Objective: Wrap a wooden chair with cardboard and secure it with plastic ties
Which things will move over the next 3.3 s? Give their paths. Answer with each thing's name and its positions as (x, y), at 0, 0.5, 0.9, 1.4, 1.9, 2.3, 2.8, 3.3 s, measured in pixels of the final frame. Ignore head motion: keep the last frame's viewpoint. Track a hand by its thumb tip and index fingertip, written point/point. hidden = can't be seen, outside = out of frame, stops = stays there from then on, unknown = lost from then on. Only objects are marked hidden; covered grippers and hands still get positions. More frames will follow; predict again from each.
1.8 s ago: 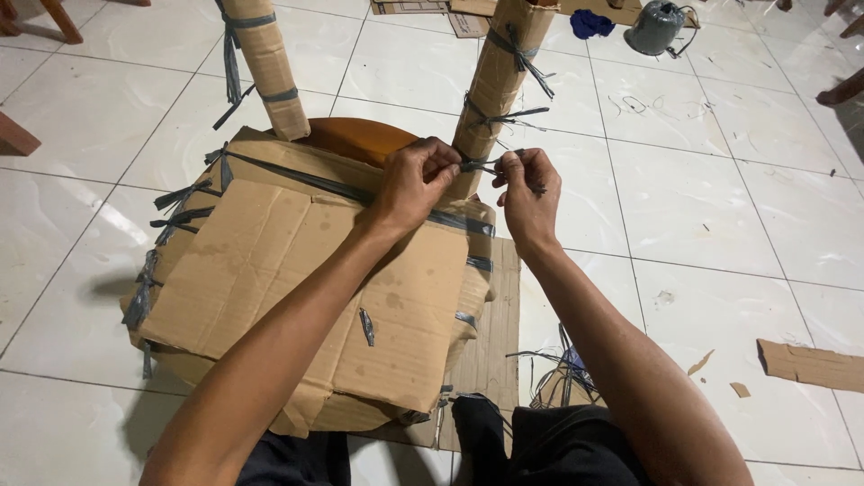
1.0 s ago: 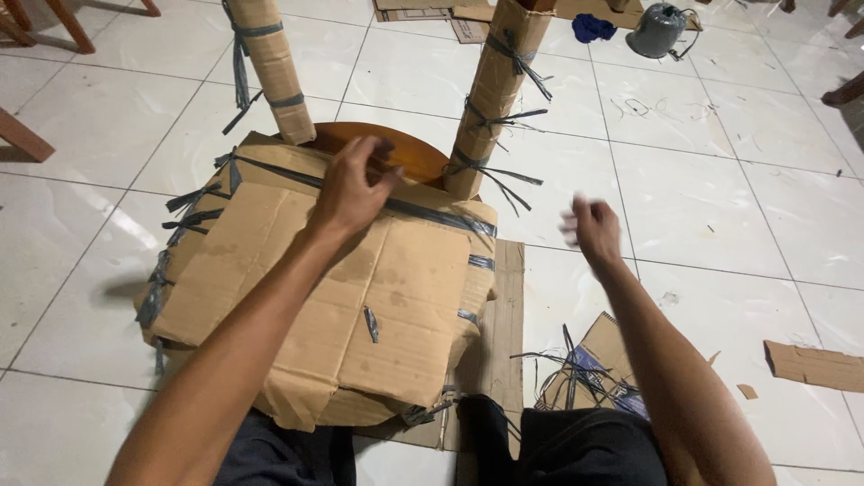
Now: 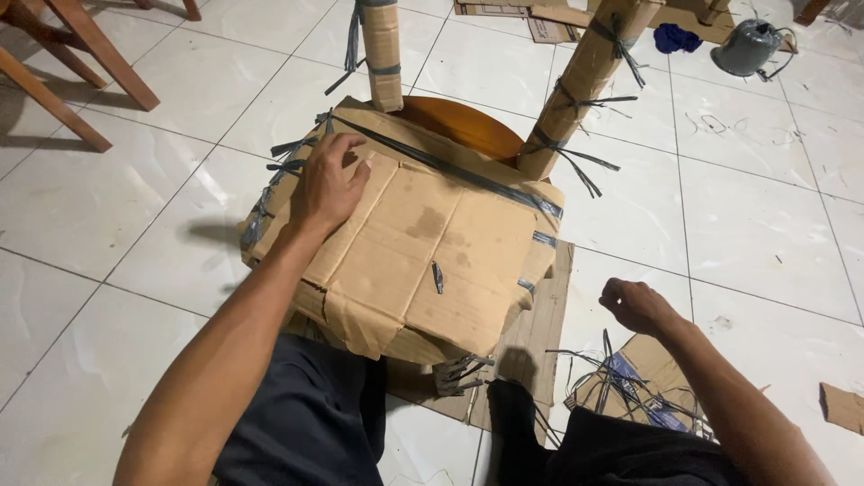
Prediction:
small grey wrapped blade: (437, 278) (437, 278) (437, 278) (450, 293) (452, 291) (455, 291) (461, 291) (459, 284)
left hand: (367, 167)/(366, 145) (361, 187)/(347, 159) (362, 199)/(352, 166) (446, 289)/(446, 283) (452, 284)/(437, 282) (449, 290)/(443, 285) (459, 287)/(449, 288) (459, 278)/(448, 282)
right hand: (604, 303)/(606, 304) (553, 288)/(557, 317) (515, 300)/(521, 339) (518, 308)/(517, 346) (514, 310)/(516, 347) stops

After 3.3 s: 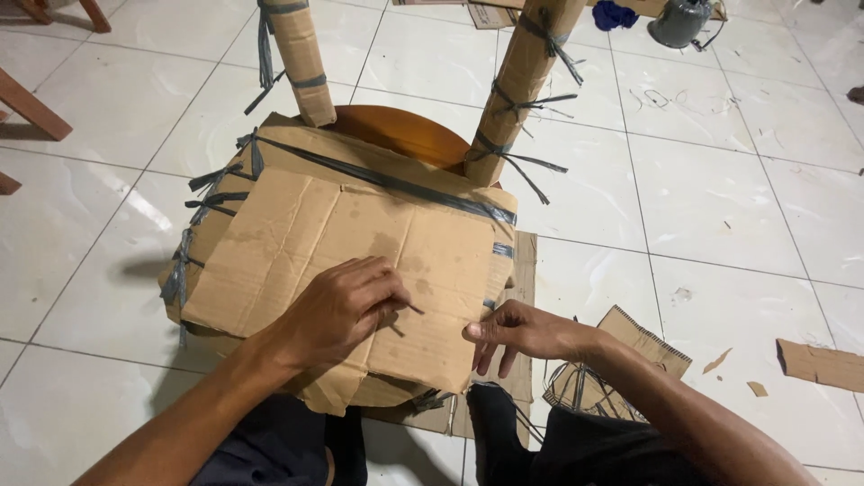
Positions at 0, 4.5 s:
stained brown cardboard sheet: (344, 278) (802, 485)
right hand: (468, 327)/(475, 361) (749, 479)/(750, 481)

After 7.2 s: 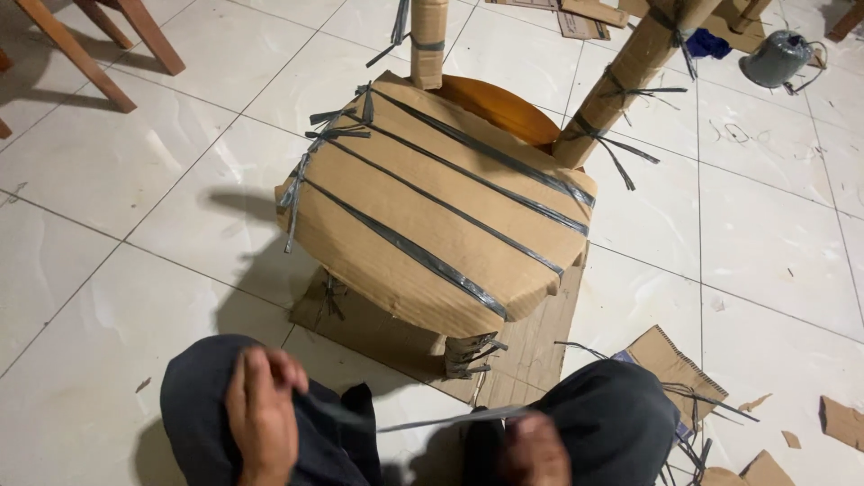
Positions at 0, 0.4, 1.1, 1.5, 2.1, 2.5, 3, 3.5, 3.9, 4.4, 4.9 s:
wooden chair wrapped in cardboard: (452, 173) (452, 173) (446, 171) (488, 199) stops
long dark grey plastic tie: (419, 423) (549, 358) hidden hidden (607, 264) (471, 258) (448, 172) (456, 179) (442, 201) (419, 180) (440, 181)
left hand: (253, 355)/(285, 371) (281, 230)/(286, 210) (337, 264)/(335, 261) (329, 285)/(322, 285) (321, 174)/(329, 160) (443, 282)/(464, 225) (332, 139)/(339, 135) (373, 158)/(380, 156) (418, 188)/(425, 197) (330, 148)/(344, 151) (352, 170)/(363, 176)
right hand: (516, 426)/(500, 435) (600, 374)/(608, 358) (467, 326)/(483, 310) (559, 338)/(585, 326) (633, 248)/(617, 228) (433, 254)/(425, 254) (559, 189)/(544, 203) (570, 191)/(554, 199) (530, 189)/(518, 203) (518, 188)/(506, 204) (533, 190)/(532, 185)

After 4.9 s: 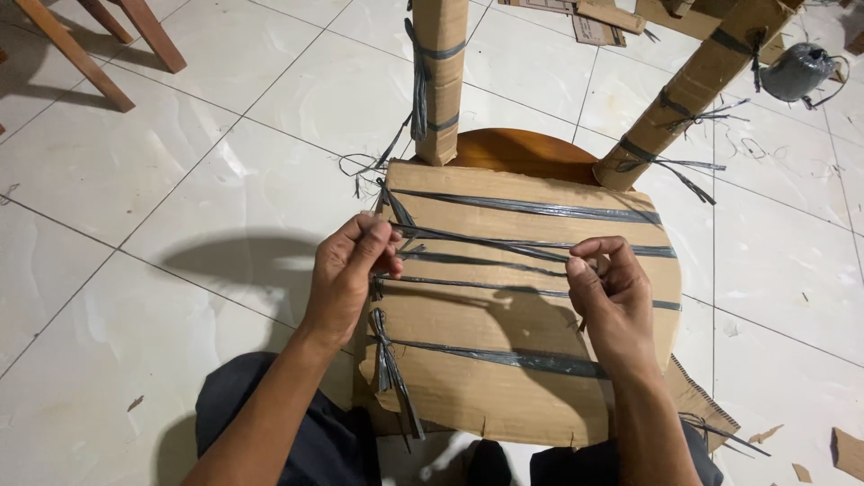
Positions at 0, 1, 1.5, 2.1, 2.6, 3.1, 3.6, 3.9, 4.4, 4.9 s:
long dark grey plastic tie: (479, 244) (486, 246) (473, 246) (481, 255) outside (406, 42) (407, 80) (418, 126) (430, 168) (445, 124)
left hand: (386, 232)/(395, 235) (359, 231)/(359, 251) (353, 225)/(347, 236) (479, 237)/(466, 259) (370, 134)/(362, 136) (420, 59)/outside (383, 89)/(381, 103) (416, 125)/(414, 134) (416, 139)/(420, 140) (472, 178)/(472, 179)
right hand: (579, 258)/(577, 252) (594, 257)/(594, 241) (593, 257)/(593, 245) (490, 256)/(476, 260) outside/(681, 8) (473, 66)/(472, 70) (494, 95)/(486, 90) (484, 137)/(451, 108) (452, 135)/(439, 138) (480, 113)/(471, 101)

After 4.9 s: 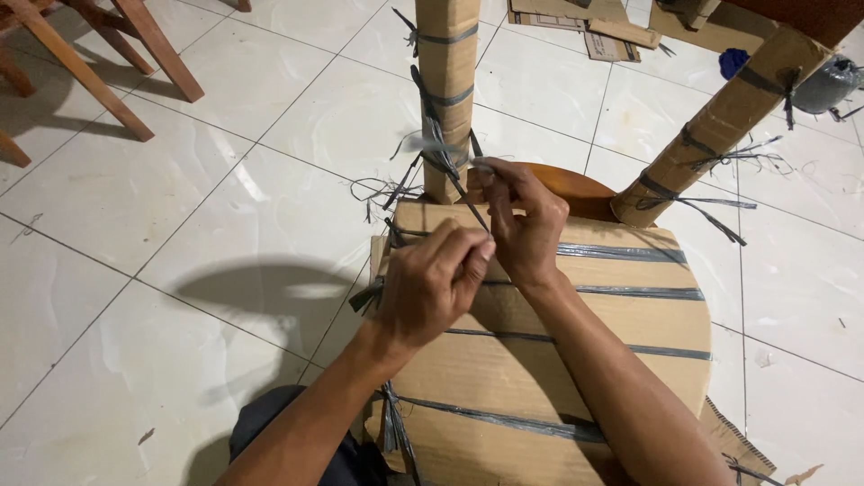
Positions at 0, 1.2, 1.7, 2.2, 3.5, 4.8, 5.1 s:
long dark grey plastic tie: (456, 182) (451, 170) (452, 144) (455, 142) (447, 143) (432, 123) (458, 150)
left hand: (484, 240)/(484, 239) (401, 187)/(435, 184) (312, 162)/(352, 169) (361, 143)/(389, 148) (389, 87)/(407, 81) (308, 143)/(288, 133) (387, 171)/(381, 168)
right hand: (493, 169)/(483, 158) (480, 178)/(457, 167) (534, 153)/(506, 155) (588, 131)/(556, 142) (443, 108)/(439, 116) (509, 148)/(491, 143) (495, 143)/(485, 146)

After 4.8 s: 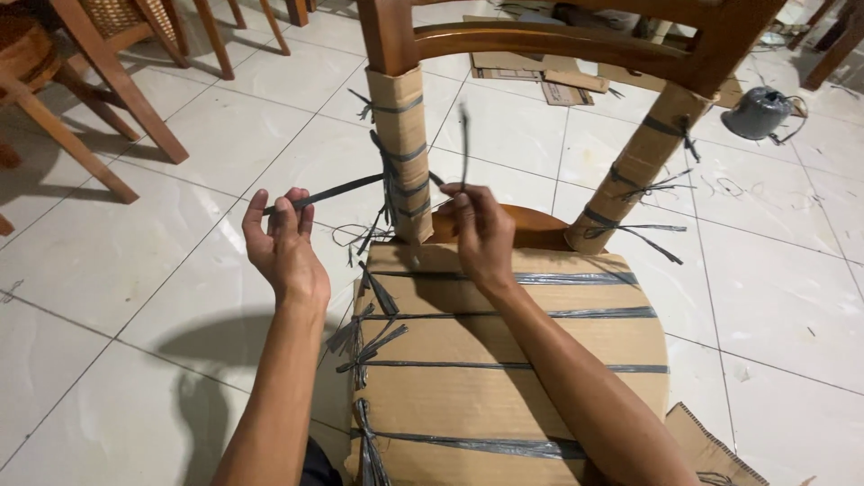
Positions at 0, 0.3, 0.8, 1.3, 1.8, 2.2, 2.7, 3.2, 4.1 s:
long dark grey plastic tie: (391, 178) (414, 201) (402, 222) (403, 221) (407, 220) (406, 213) (412, 207) (405, 202) (404, 201)
left hand: (280, 204)/(262, 197) (350, 226)/(344, 223) (417, 245)/(415, 239) (423, 251)/(414, 230) (379, 230)/(376, 237) (405, 219)/(408, 210) (420, 212)/(426, 227) (357, 194)/(360, 202) (341, 187)/(335, 194)
right hand: (460, 195)/(444, 192) (448, 192)/(440, 195) (399, 238)/(389, 213) (399, 230)/(387, 219) (426, 211)/(414, 222) (420, 222)/(413, 219) (421, 224)/(411, 224) (434, 198)/(429, 204) (440, 190)/(431, 191)

